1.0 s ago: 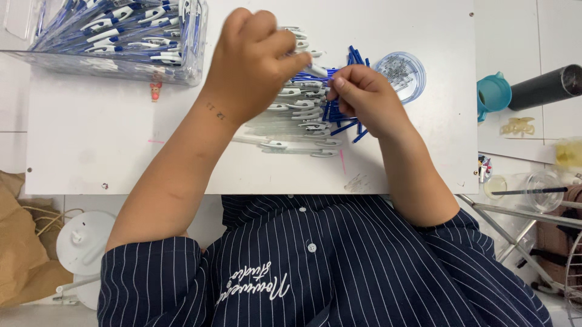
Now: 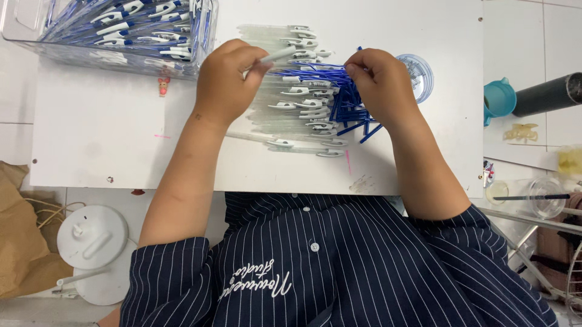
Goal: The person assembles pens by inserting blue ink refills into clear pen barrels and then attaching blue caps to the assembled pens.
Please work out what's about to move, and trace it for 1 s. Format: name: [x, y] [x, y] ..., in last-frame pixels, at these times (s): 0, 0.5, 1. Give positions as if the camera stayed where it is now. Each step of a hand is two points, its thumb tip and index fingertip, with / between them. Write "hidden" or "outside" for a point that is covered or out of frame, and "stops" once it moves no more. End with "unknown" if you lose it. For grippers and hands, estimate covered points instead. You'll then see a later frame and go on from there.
clear pen barrel with white clip: [269, 58] [305, 78] hidden
left hand: [268, 62]/[270, 60] [309, 87]/[308, 94] [297, 120]/[301, 109]
right hand: [350, 68]/[344, 72] [314, 90]/[312, 82] [387, 75]/[387, 65]

